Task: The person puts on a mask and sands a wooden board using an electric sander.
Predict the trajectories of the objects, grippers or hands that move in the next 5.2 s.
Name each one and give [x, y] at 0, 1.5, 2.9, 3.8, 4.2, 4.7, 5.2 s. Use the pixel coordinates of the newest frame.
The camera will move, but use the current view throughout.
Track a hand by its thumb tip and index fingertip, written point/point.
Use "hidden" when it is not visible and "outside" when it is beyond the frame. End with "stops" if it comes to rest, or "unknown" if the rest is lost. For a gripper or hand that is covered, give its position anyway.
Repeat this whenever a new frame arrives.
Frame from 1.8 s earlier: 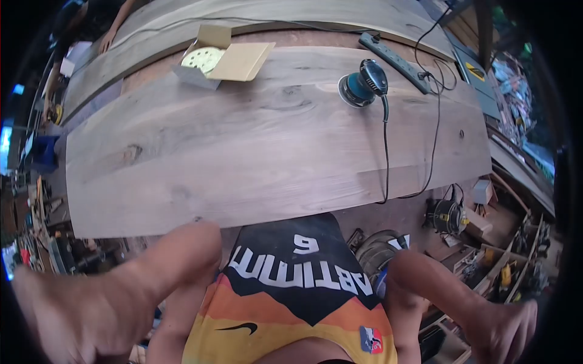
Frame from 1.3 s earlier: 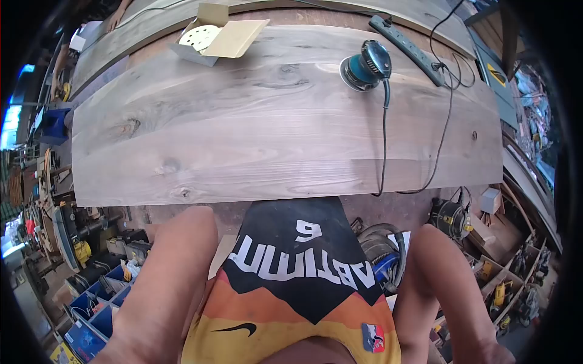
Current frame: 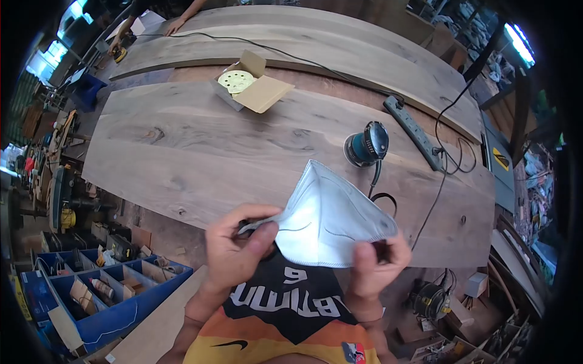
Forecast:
cardboard box of sanding discs: [240, 86] [240, 86] [240, 86] [240, 86] [240, 86] [257, 69] [268, 70]

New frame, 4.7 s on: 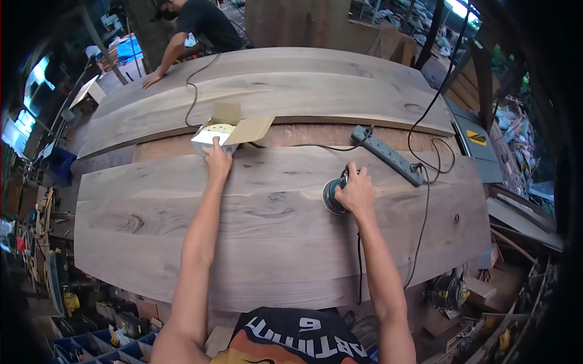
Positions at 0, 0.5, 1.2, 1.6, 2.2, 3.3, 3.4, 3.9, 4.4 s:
teal electric orbital sander: [338, 193] [339, 193] [336, 212] [343, 250] [364, 285] [238, 292] [243, 289] [196, 302] [151, 284]
cardboard box of sanding discs: [217, 137] [229, 137] [226, 146] stops
left hand: [229, 152]/[216, 136] [248, 162]/[234, 141] [363, 318]/[369, 304] [234, 271]/[213, 262] [335, 357]/[326, 352] [221, 316]/[222, 313] [209, 300]/[208, 292] [202, 314]/[199, 308] [225, 347]/[226, 344]
right hand: [339, 188]/[349, 170] [340, 189]/[350, 170] [335, 206]/[339, 183] [346, 253]/[342, 234] [369, 285]/[377, 269] [239, 289]/[234, 272] [247, 285]/[242, 269] [197, 299]/[188, 283] [150, 276]/[139, 258]

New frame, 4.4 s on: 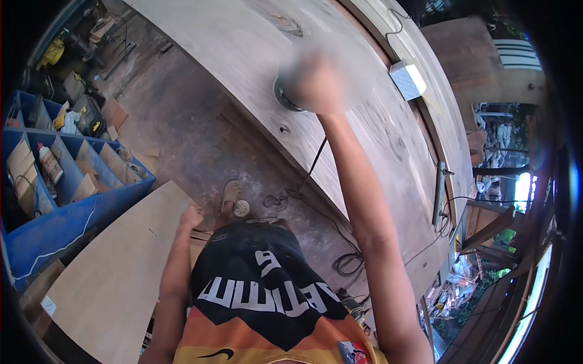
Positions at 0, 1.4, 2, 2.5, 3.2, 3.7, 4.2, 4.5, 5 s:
teal electric orbital sander: [293, 86] [360, 165] [413, 231] [404, 232] [399, 226] [401, 215] [395, 223] [393, 225] [395, 234]
left hand: [201, 212]/[201, 209] [281, 104]/[271, 81] [333, 316]/[337, 314] [352, 151]/[360, 136] [355, 153]/[359, 140] [355, 151]/[360, 138] stops
right hand: [294, 78]/[310, 55] [360, 163]/[376, 147] [416, 230]/[428, 227] [408, 232]/[419, 228] [405, 224]/[417, 219] [406, 213]/[419, 207] [397, 220]/[410, 212] [398, 221]/[411, 215] [396, 234]/[409, 228]

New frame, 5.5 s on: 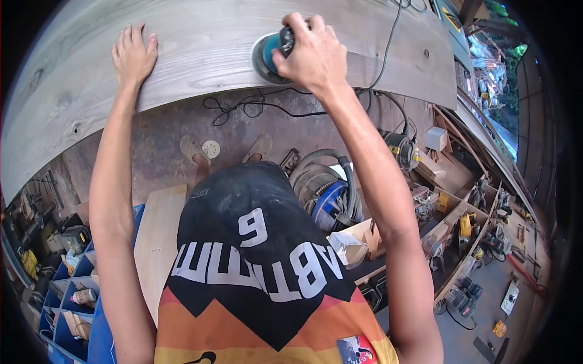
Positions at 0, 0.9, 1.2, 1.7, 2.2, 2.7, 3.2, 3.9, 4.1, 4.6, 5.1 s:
teal electric orbital sander: [274, 54] [274, 53] [278, 43] [371, 53] [402, 72] [312, 54] [308, 56] [415, 61] [412, 57] [374, 60] [339, 45]
left hand: [152, 35]/[139, 22] [282, 81]/[273, 39] [284, 80]/[277, 50] [359, 72]/[360, 53] [398, 81]/[405, 63] [303, 73]/[307, 48] [299, 59]/[299, 52] [400, 76]/[398, 66] [395, 75]/[394, 63] [328, 2]/outside outside
right hand: [277, 51]/[288, 23] [270, 50]/[281, 24] [278, 59]/[294, 36] [388, 62]/[388, 51] [419, 66]/[416, 59] [312, 48]/[329, 48] [294, 57]/[331, 34] [417, 67]/[428, 64] [413, 60]/[422, 59] [369, 64]/[392, 58] [335, 51]/[355, 38]

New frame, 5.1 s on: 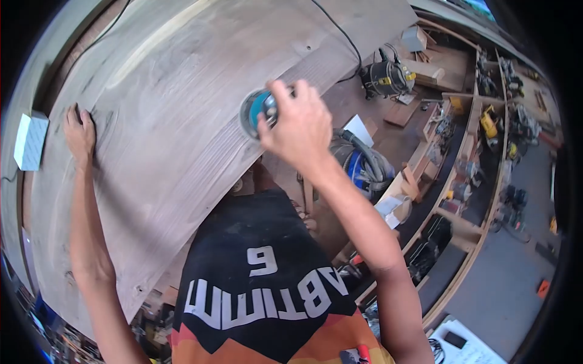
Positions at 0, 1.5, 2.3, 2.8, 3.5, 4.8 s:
teal electric orbital sander: [264, 111] [325, 63] [313, 67] [297, 72] [287, 97] [222, 113]
left hand: [82, 110]/[73, 103] [80, 108]/[72, 102] [81, 110]/[71, 104] [80, 106]/[70, 100] [81, 103]/[72, 98] [94, 98]/[86, 93]
right hand: [266, 118]/[272, 91] [327, 57]/[346, 36] [316, 69]/[330, 43] [301, 73]/[312, 45] [291, 96]/[301, 65] [229, 113]/[224, 84]

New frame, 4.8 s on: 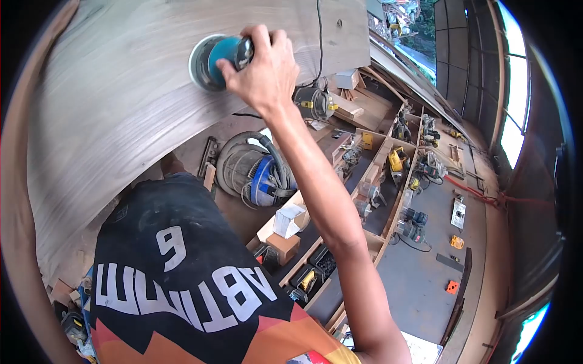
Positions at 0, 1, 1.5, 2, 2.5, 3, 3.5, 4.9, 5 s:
teal electric orbital sander: [221, 60] [215, 50] [173, 65] [244, 43] [288, 37] [215, 55] [222, 111] [299, 74] [299, 73]
right hand: [224, 64]/[245, 36] [220, 49]/[242, 22] [183, 54]/[196, 22] unknown

